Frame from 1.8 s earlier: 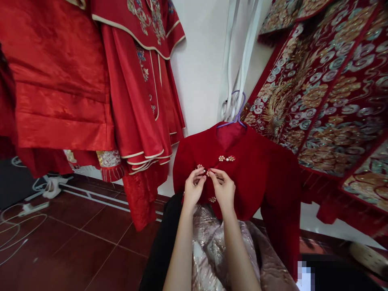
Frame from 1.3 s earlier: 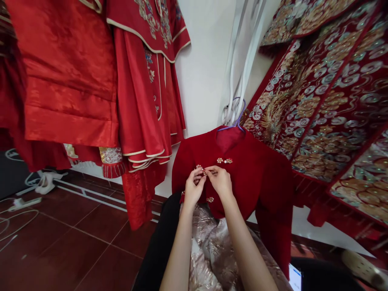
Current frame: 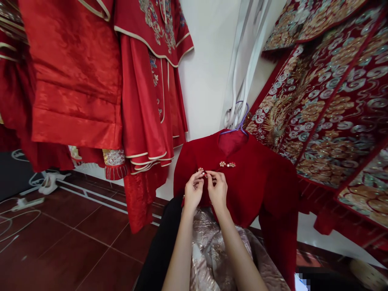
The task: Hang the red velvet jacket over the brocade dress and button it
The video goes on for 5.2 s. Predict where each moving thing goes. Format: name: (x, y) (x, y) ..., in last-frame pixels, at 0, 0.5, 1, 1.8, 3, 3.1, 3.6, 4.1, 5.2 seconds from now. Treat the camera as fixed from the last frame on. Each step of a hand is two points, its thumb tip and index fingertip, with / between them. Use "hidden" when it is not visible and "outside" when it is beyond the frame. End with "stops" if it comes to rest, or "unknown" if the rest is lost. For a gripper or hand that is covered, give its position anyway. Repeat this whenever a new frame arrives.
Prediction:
left hand: (203, 180)/(203, 172) (203, 180)/(204, 175) (203, 178)/(203, 174) (201, 178)/(203, 175) (199, 195)/(200, 191) (200, 197)/(200, 194) (204, 199)/(207, 199) (205, 196)/(207, 197) (210, 200)/(208, 197)
right hand: (210, 175)/(207, 172) (208, 176)/(206, 171) (208, 177)/(206, 173) (207, 177)/(204, 174) (212, 203)/(214, 201) (211, 202)/(213, 199) (209, 199)/(209, 198) (214, 196)/(214, 196) (212, 196)/(213, 196)

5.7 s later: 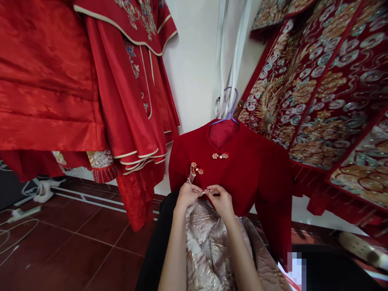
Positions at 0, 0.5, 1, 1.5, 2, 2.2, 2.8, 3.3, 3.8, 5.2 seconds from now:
red velvet jacket: (228, 171) (228, 171) (228, 170) (230, 169) (228, 169) (230, 171) (230, 170) (230, 172) (231, 172) (236, 168)
left hand: (203, 193)/(204, 192) (196, 187)/(198, 183) (204, 197)/(204, 194) (209, 195)/(208, 193) (203, 198)/(205, 197) (203, 199)/(206, 198) (209, 189)/(206, 181) (201, 170)/(200, 169) (202, 172)/(200, 170) (224, 158)/(227, 159)
right hand: (208, 190)/(208, 189) (214, 186)/(213, 186) (209, 192)/(209, 191) (213, 196)/(213, 192) (209, 198)/(209, 194) (211, 198)/(211, 196) (211, 202)/(211, 202) (218, 212)/(218, 211) (221, 202)/(222, 204) (237, 187)/(235, 187)

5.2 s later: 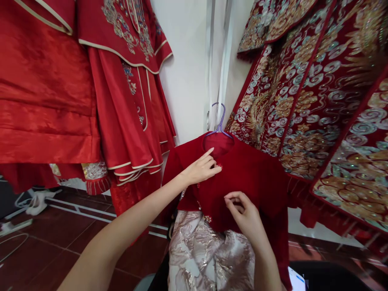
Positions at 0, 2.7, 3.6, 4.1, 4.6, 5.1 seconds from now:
red velvet jacket: (226, 179) (211, 177) (181, 199) stops
champagne brocade dress: (213, 255) (213, 255) (218, 252) (221, 257) (224, 256) (219, 247)
left hand: (215, 169)/(218, 170) (179, 185)/(174, 165) (182, 150)/(181, 154) (180, 149)/(182, 153) (176, 150)/(178, 154) (168, 155)/(170, 163)
right hand: (227, 199)/(226, 199) (276, 186)/(275, 174) (276, 161)/(273, 159) (277, 163)/(274, 160) (290, 167)/(281, 161) (288, 166)/(281, 160)

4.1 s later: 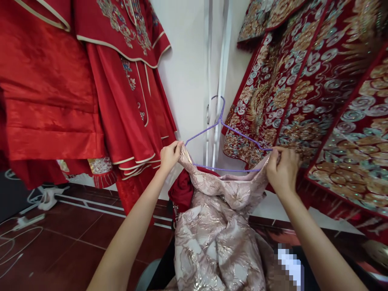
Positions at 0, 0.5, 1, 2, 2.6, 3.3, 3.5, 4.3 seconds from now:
champagne brocade dress: (219, 233) (220, 231) (217, 225) (216, 231) (220, 244) (221, 241) (220, 242) (217, 240)
left hand: (181, 143)/(183, 146) (177, 144)/(179, 147) (170, 149)/(171, 156) (190, 157)/(193, 161) (195, 167)/(198, 168) (192, 166)/(196, 169) (193, 166)/(196, 171) (195, 166)/(199, 170)
right hand: (274, 153)/(272, 151) (286, 156)/(279, 151) (285, 156)/(278, 150) (268, 174)/(264, 174) (307, 195)/(300, 200) (298, 183)/(290, 188) (298, 176)/(291, 181) (247, 145)/(242, 149)

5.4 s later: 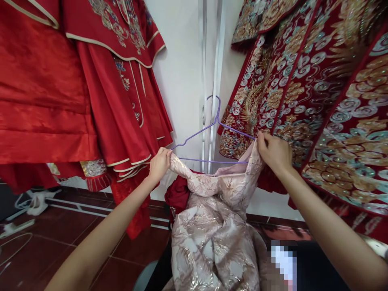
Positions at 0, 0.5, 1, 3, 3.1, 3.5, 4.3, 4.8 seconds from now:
red velvet jacket: (178, 195) (178, 195) (178, 195) (178, 190) (178, 190) (219, 162) (217, 153) (214, 153)
left hand: (171, 152)/(172, 153) (162, 154)/(164, 157) (164, 151)/(165, 154) (181, 179)/(178, 179) (180, 178)/(176, 180) (172, 150)/(172, 149) (177, 148)/(171, 149) (195, 152)/(193, 150)

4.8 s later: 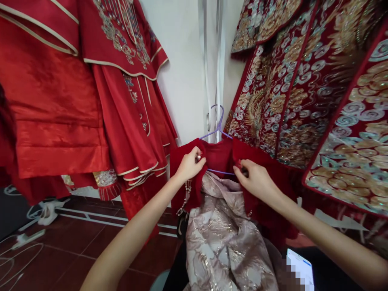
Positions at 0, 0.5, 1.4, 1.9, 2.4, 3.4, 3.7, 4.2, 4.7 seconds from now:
red velvet jacket: (223, 159) (227, 156) (237, 189) (237, 191) (231, 191) stops
left hand: (203, 159)/(201, 157) (187, 162)/(186, 163) (194, 171)/(193, 169) (210, 164)/(204, 161) (214, 165)/(212, 159) (213, 167)/(217, 162) (218, 167)/(216, 164) (219, 166)/(217, 164) (217, 163)/(216, 165)
right hand: (237, 166)/(243, 173) (263, 182)/(264, 186) (233, 173)/(244, 164) (232, 175)/(236, 172) (222, 165)/(221, 162) (224, 163)/(220, 161) (225, 165)/(220, 161) (221, 165)/(220, 161) (221, 165)/(220, 160)

